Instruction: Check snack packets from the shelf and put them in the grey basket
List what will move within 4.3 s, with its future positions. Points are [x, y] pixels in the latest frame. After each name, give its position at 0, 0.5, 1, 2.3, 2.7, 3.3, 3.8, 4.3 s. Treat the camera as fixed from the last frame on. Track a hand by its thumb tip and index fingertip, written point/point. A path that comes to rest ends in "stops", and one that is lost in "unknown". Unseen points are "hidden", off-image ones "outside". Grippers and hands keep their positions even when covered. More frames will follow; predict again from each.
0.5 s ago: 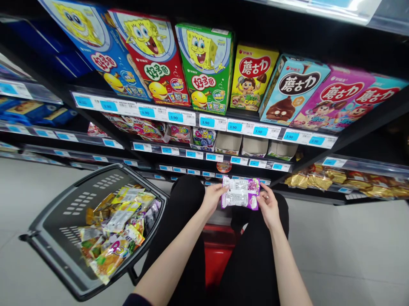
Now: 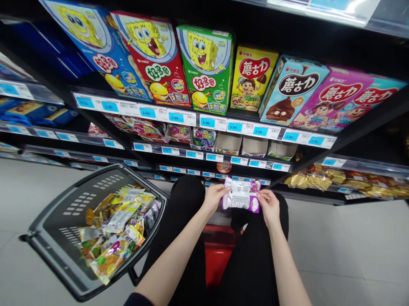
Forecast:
purple grape candy packet: [242, 195] [240, 194] [242, 194] [245, 194] [245, 191] [245, 190] [248, 201] [249, 207]
left hand: [231, 189]/[231, 190] [229, 185]/[229, 187] [232, 189]/[232, 190] [232, 191]/[222, 199] [229, 186]/[233, 186] [233, 192]/[229, 179] [238, 214]/[236, 210] [241, 224]/[241, 222]

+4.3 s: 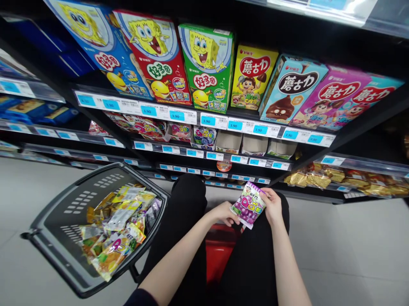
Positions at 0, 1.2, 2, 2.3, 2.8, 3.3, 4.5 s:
purple grape candy packet: [249, 205] [248, 200] [248, 199] [206, 195] [114, 219] [131, 213] hidden
blue blueberry candy packet: [204, 137] [204, 137] [204, 137] [204, 137] [204, 137] [204, 137] [183, 134]
left hand: [241, 221]/[241, 219] [234, 195]/[237, 198] [233, 193]/[229, 193] [189, 198]/[188, 199] [104, 221]/[107, 223] [135, 196]/[137, 194] [186, 129]/[179, 123]
right hand: [260, 193]/[261, 191] [265, 198]/[266, 198] [260, 197]/[264, 193] unknown

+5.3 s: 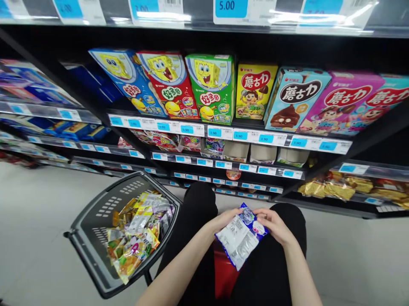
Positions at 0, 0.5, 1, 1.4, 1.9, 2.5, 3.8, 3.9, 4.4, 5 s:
blue blueberry candy packet: [241, 235] [254, 213] [251, 205] [251, 207] [252, 209] [255, 212] [250, 204] [251, 205] [256, 210] [254, 207]
left hand: [245, 211]/[247, 216] [244, 215]/[243, 201] [240, 210]/[238, 191] [240, 211]/[240, 200] [239, 203]/[239, 209] [240, 206]/[240, 195] [238, 206]/[233, 189] [239, 208]/[233, 189] [250, 233]/[252, 225] [256, 226]/[253, 214]
right hand: [256, 218]/[252, 213] [266, 207]/[266, 200] [268, 209]/[270, 197] [265, 211]/[265, 204] [267, 207]/[268, 212] [269, 208]/[274, 201] [267, 208]/[270, 208] [266, 207]/[271, 202] [264, 195]/[264, 191] [257, 193]/[258, 186]

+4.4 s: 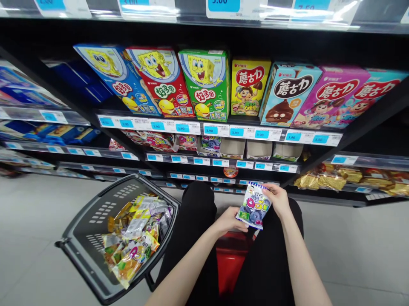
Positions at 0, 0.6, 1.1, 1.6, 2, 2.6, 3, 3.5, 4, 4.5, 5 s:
blue blueberry candy packet: [254, 205] [253, 202] [254, 203] [254, 202] [256, 198] [257, 208] [250, 197] [250, 200] [128, 214] hidden hidden
left hand: [250, 227]/[251, 220] [255, 220]/[252, 210] [255, 222]/[252, 210] [255, 221]/[251, 208] [244, 213]/[250, 208] [247, 210]/[249, 207] [241, 201]/[238, 197] [241, 202]/[238, 203] [119, 223]/[118, 225] unknown
right hand: [261, 190]/[261, 186] [255, 188]/[255, 182] [257, 187]/[260, 183] [258, 186]/[260, 183] [266, 191]/[269, 191] [275, 200]/[275, 197] [258, 188]/[258, 187] [260, 188]/[261, 191] [255, 198]/[257, 201] [254, 206]/[255, 210] [252, 204]/[252, 208]

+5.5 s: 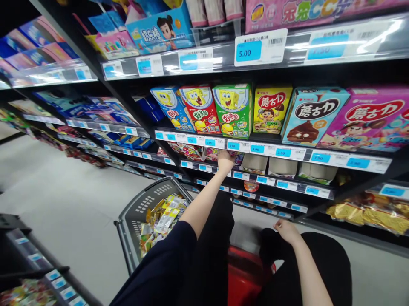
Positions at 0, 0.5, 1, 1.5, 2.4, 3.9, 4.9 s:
blue blueberry candy packet: [233, 158] [217, 157] [262, 216] [265, 219] [266, 215] [269, 220] [267, 217]
left hand: [236, 155]/[230, 150] [221, 163]/[217, 160] [263, 226]/[272, 224] [255, 222]/[248, 196] [253, 217]/[255, 213] [258, 219]/[261, 222] [257, 217]/[261, 217]
right hand: [274, 224]/[275, 228] [274, 223]/[275, 226] [273, 218]/[270, 202] [274, 218]/[273, 199] [278, 217]/[277, 214] [285, 213]/[281, 208] [284, 215]/[282, 204]

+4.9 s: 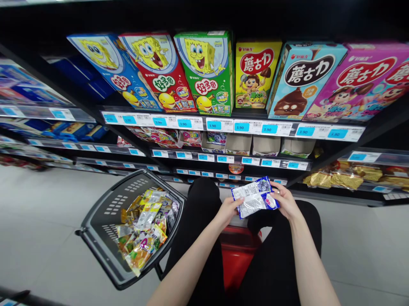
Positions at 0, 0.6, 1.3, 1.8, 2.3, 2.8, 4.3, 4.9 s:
blue blueberry candy packet: [254, 197] [255, 196] [254, 193] [258, 202] [261, 205] [258, 208] hidden hidden
left hand: [245, 199]/[248, 198] [248, 204]/[246, 208] [242, 196]/[241, 187] [251, 216]/[252, 209] [253, 227]/[253, 219] [255, 230]/[254, 222] [213, 142]/[213, 135] unknown
right hand: [270, 193]/[268, 183] [268, 187]/[268, 188] [269, 190]/[271, 192] [268, 190]/[268, 184] [269, 191]/[269, 186] [267, 190]/[268, 186] [261, 191]/[260, 193] [262, 189]/[261, 193]

